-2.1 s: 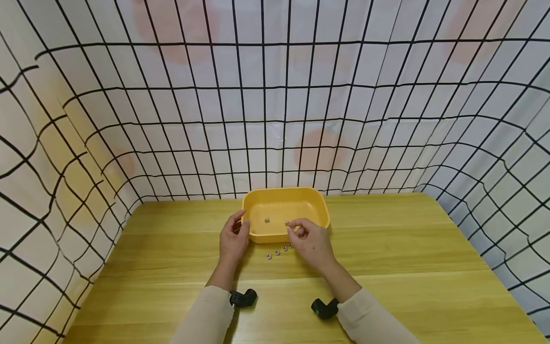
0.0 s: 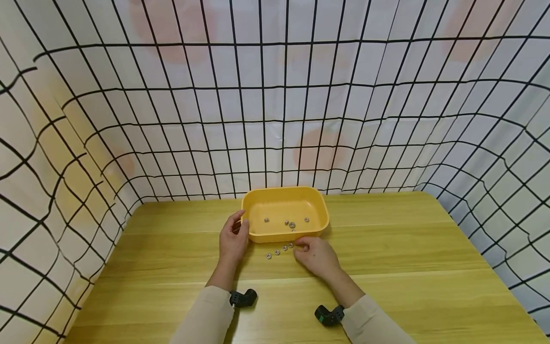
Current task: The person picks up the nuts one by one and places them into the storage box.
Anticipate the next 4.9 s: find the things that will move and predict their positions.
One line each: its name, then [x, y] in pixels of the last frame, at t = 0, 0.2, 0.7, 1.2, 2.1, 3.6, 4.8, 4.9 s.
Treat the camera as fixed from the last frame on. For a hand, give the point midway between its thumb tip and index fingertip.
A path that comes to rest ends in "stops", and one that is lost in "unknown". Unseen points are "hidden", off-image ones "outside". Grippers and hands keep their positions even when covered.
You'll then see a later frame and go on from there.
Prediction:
small silver hex nut: [290, 246] [290, 246] [287, 248] [285, 249] [286, 250] [290, 246] [290, 232] [290, 230]
right hand: [297, 248] [295, 249] [290, 251] [289, 251] [290, 252] [293, 248] [293, 233] [293, 232]

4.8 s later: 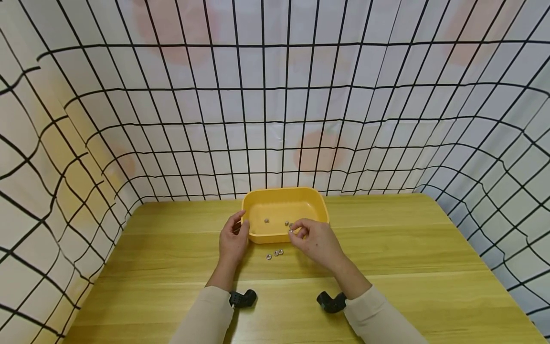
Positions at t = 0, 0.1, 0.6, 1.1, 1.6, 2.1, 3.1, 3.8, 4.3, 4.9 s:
small silver hex nut: [290, 232] [291, 230] [289, 225] [288, 221] [288, 217] [286, 214] [285, 211] [285, 215] [284, 217] [281, 226]
right hand: [293, 234] [293, 232] [292, 227] [291, 221] [291, 217] [289, 216] [288, 212] [288, 216] stops

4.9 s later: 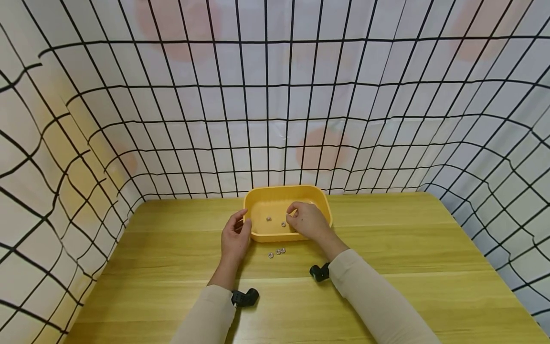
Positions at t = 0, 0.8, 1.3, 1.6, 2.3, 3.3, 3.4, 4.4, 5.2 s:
right hand: [291, 215] [289, 206] [289, 210] [287, 220] [287, 243] [292, 248] [291, 248] [281, 250] [279, 251]

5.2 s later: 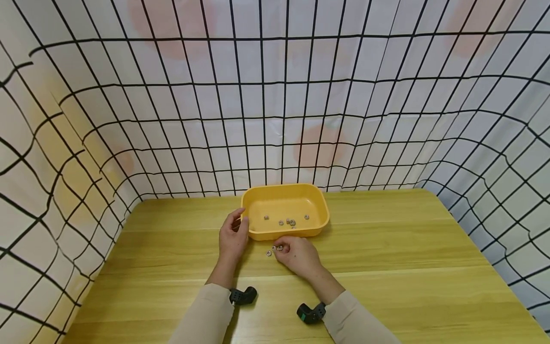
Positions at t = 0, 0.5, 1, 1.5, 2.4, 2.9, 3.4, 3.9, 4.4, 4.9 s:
small silver hex nut: [280, 248] [280, 247] [280, 248] [280, 248] [278, 242] [282, 223] [283, 211] [282, 203] stops
right hand: [277, 249] [280, 249] [282, 249] [283, 250] [282, 244] [286, 226] [287, 211] [285, 204] stops

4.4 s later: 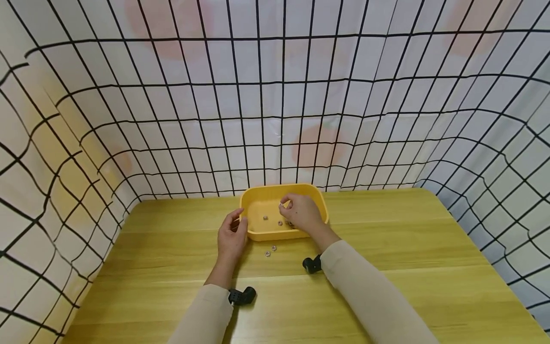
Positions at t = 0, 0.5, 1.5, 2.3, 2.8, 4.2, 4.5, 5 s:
right hand: [283, 205] [284, 206] [284, 204] [289, 195] [283, 207] [284, 248] [281, 251] [276, 250]

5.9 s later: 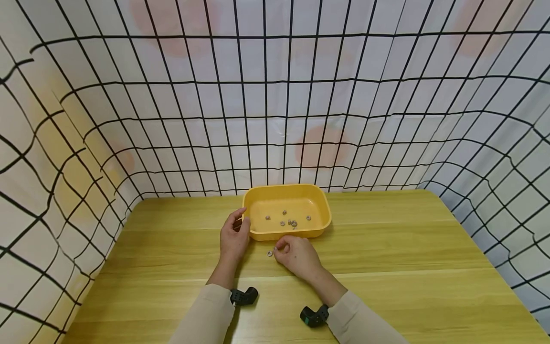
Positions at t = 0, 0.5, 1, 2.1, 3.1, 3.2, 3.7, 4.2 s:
small silver hex nut: [275, 249] [278, 242] [282, 238] [291, 223] [292, 212] [292, 211] [287, 207] [286, 208]
right hand: [278, 251] [281, 243] [284, 240] [293, 226] [294, 213] [295, 213] [290, 208] [289, 209]

